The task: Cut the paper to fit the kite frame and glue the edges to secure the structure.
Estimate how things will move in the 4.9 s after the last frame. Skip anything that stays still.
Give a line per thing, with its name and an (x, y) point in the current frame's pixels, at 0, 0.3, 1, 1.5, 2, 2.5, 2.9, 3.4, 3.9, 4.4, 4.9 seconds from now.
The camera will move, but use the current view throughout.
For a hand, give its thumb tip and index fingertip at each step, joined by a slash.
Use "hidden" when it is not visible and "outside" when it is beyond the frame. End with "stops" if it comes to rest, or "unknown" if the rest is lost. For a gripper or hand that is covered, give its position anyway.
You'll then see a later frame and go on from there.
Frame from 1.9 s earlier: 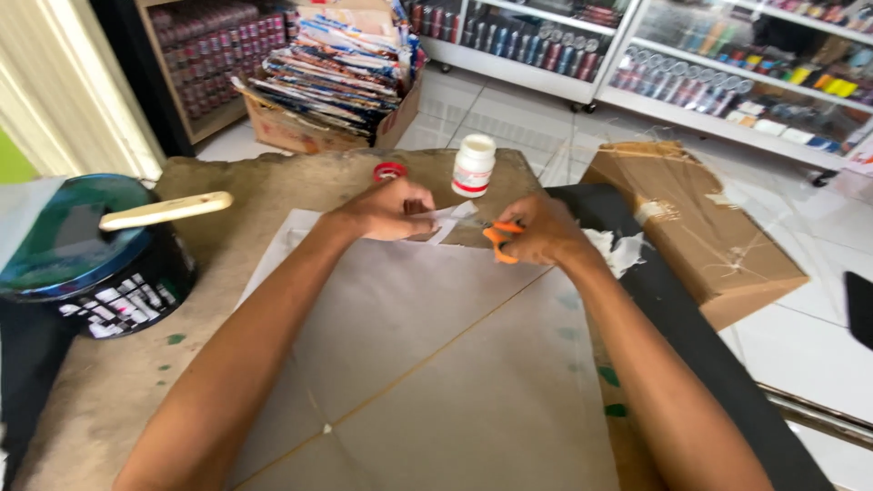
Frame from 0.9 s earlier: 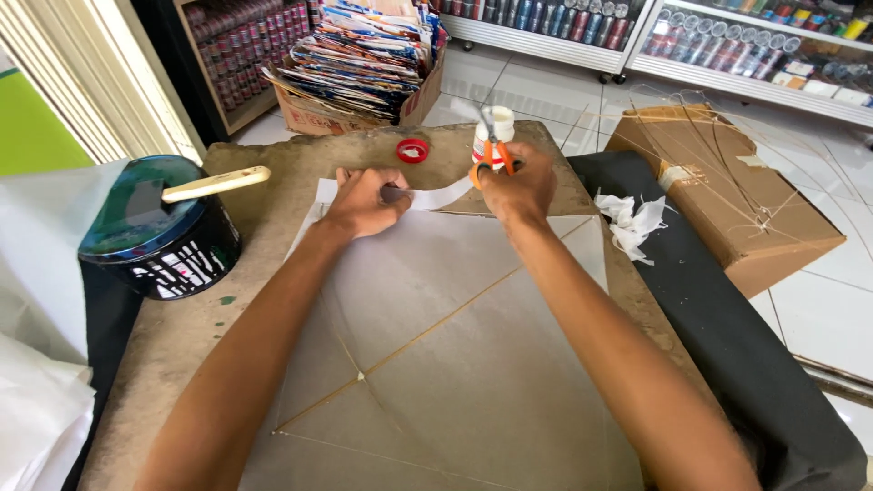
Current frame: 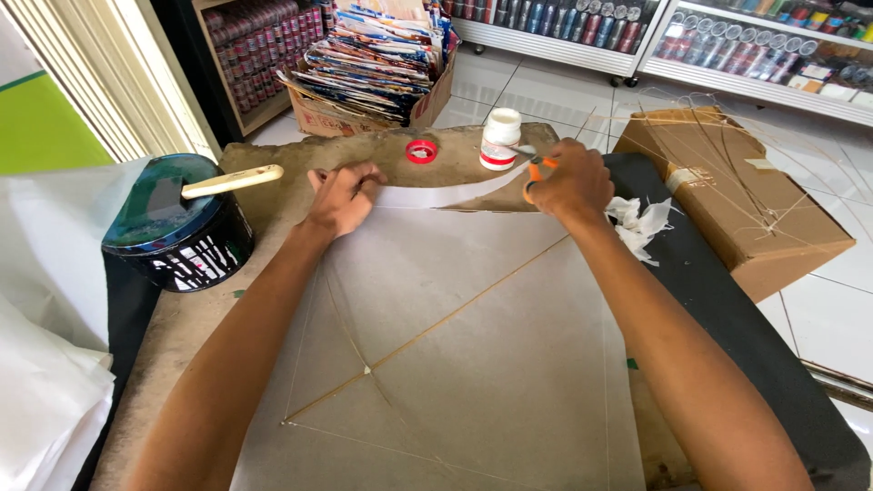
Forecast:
orange-handled scissors: (537, 165) (557, 152) (569, 149) (473, 150) (472, 152) (464, 157) (483, 137) (458, 164) (484, 208) (481, 207) (464, 201)
left hand: (373, 183)/(385, 184) (378, 194)/(383, 185) (372, 196)/(377, 192) (367, 200)/(373, 199) (374, 203)/(378, 198) (407, 187)/(407, 181) (404, 190)/(406, 179) (413, 196)/(417, 191) (414, 194)/(420, 194) stops
right hand: (542, 196)/(551, 156) (556, 189)/(572, 148) (566, 177)/(578, 150) (464, 175)/(486, 147) (457, 177)/(483, 151) (449, 180)/(476, 158) (459, 164)/(486, 146) (459, 188)/(464, 176) (500, 235)/(483, 218) (493, 231)/(484, 217) (480, 224)/(470, 210)

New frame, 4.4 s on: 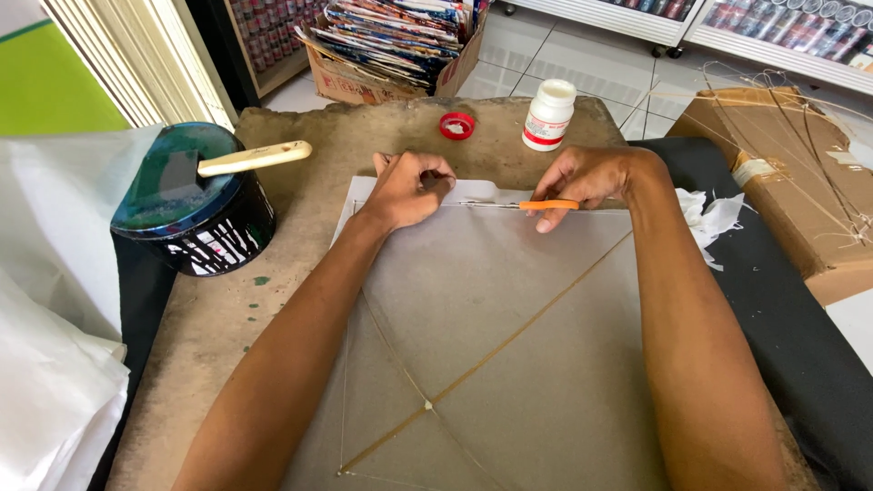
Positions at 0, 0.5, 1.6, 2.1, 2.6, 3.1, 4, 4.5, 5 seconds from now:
orange-handled scissors: (525, 205) (506, 196) (506, 194) (510, 194) (501, 194) (498, 194) (497, 192) (507, 191) (515, 184)
left hand: (448, 183)/(455, 184) (449, 179)/(456, 179) (437, 178)/(443, 178) (449, 185)/(454, 178) (454, 175)/(456, 166) stops
right hand: (540, 234)/(526, 216) (523, 225)/(510, 206) (523, 223)/(507, 204) (526, 227)/(512, 208) (519, 225)/(506, 205) (513, 225)/(502, 204) (512, 227)/(497, 202) (525, 223)/(509, 201) (537, 215)/(515, 186)

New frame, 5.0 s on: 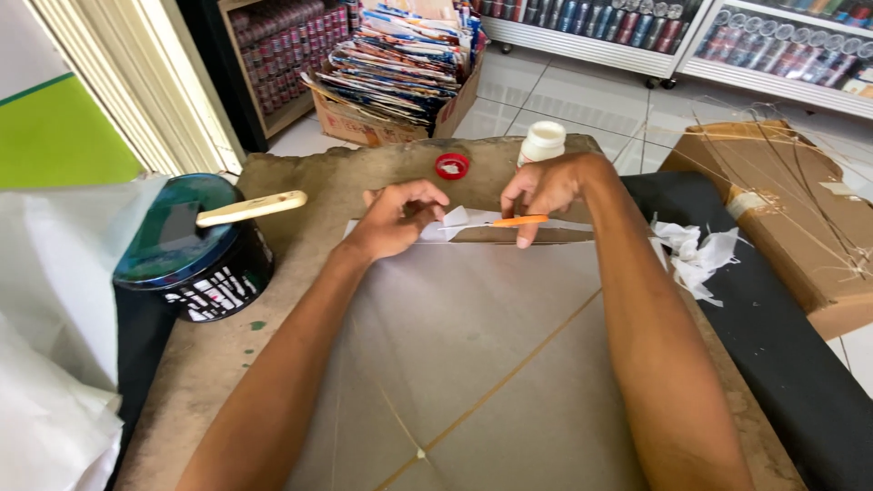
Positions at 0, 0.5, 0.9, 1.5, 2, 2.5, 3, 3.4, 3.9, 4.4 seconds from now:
white kite paper with bamboo frame: (477, 371) (476, 375) (474, 375) (454, 375) stops
right hand: (520, 254)/(501, 225) (525, 250)/(512, 232) (520, 255)/(506, 235) (515, 252)/(506, 232) (504, 251)/(498, 232) stops

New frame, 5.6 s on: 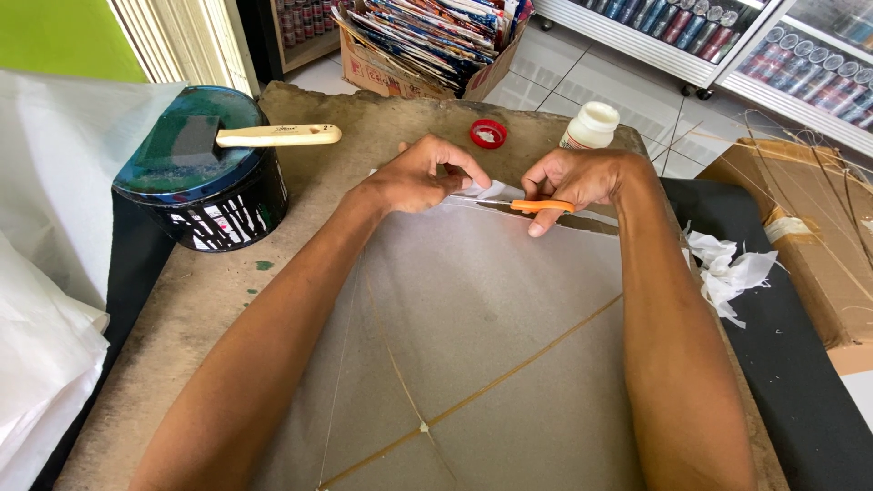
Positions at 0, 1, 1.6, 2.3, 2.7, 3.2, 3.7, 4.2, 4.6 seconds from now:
orange-handled scissors: (518, 205) (513, 203) (508, 203) (503, 201) (500, 202) (497, 200) (498, 203) (505, 208) (510, 212)
left hand: (472, 182)/(495, 184) (472, 184)/(495, 185) (474, 183)/(495, 185) (474, 184)/(495, 183) (474, 184)/(496, 183) (475, 184)/(495, 181) (452, 178)/(436, 186) (447, 168)/(435, 181) (451, 169)/(421, 192)
right hand: (530, 238)/(530, 214) (526, 237)/(521, 214) (520, 237)/(517, 214) (515, 237)/(511, 213) (507, 238)/(506, 213) (505, 237)/(504, 211) (509, 242)/(507, 216) (512, 243)/(508, 219) (519, 246)/(508, 221)

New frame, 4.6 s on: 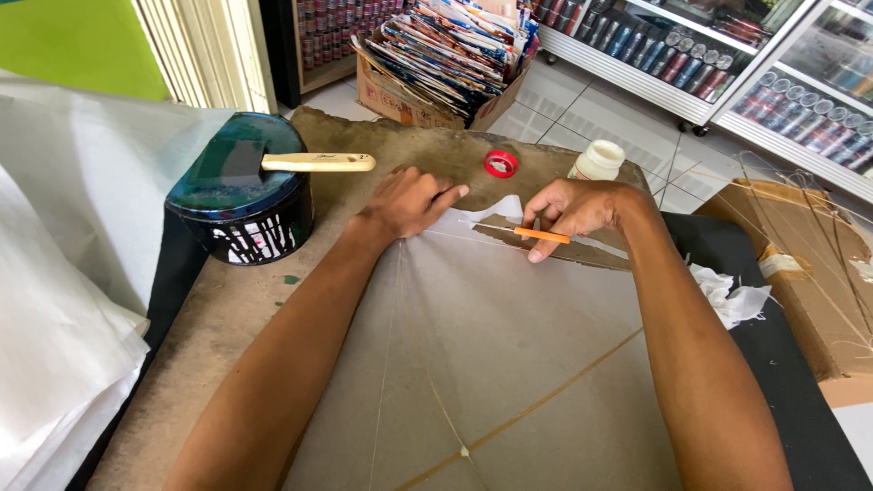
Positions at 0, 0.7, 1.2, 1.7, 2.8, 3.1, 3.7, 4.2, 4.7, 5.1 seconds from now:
white kite paper with bamboo frame: (502, 371) (489, 365) (486, 362) (488, 366) stops
left hand: (467, 189)/(437, 209) (489, 202)/(463, 215) (494, 200)/(468, 212) (492, 194)/(464, 204) stops

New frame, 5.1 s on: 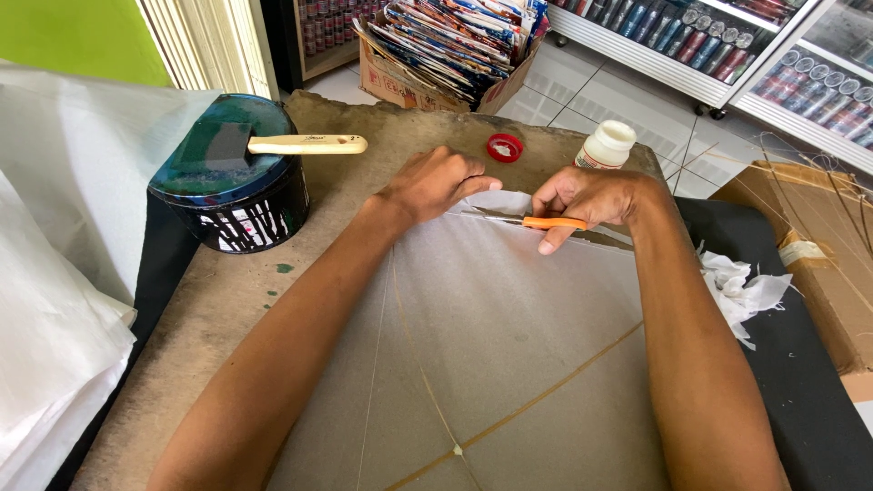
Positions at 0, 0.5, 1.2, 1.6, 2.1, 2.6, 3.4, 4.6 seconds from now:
left hand: (497, 183)/(465, 193) (498, 182)/(465, 194) (499, 183)/(467, 194) (498, 184)/(465, 195) (499, 184)/(465, 195) (499, 184)/(464, 197) (498, 183)/(462, 195) (491, 165)/(459, 191)

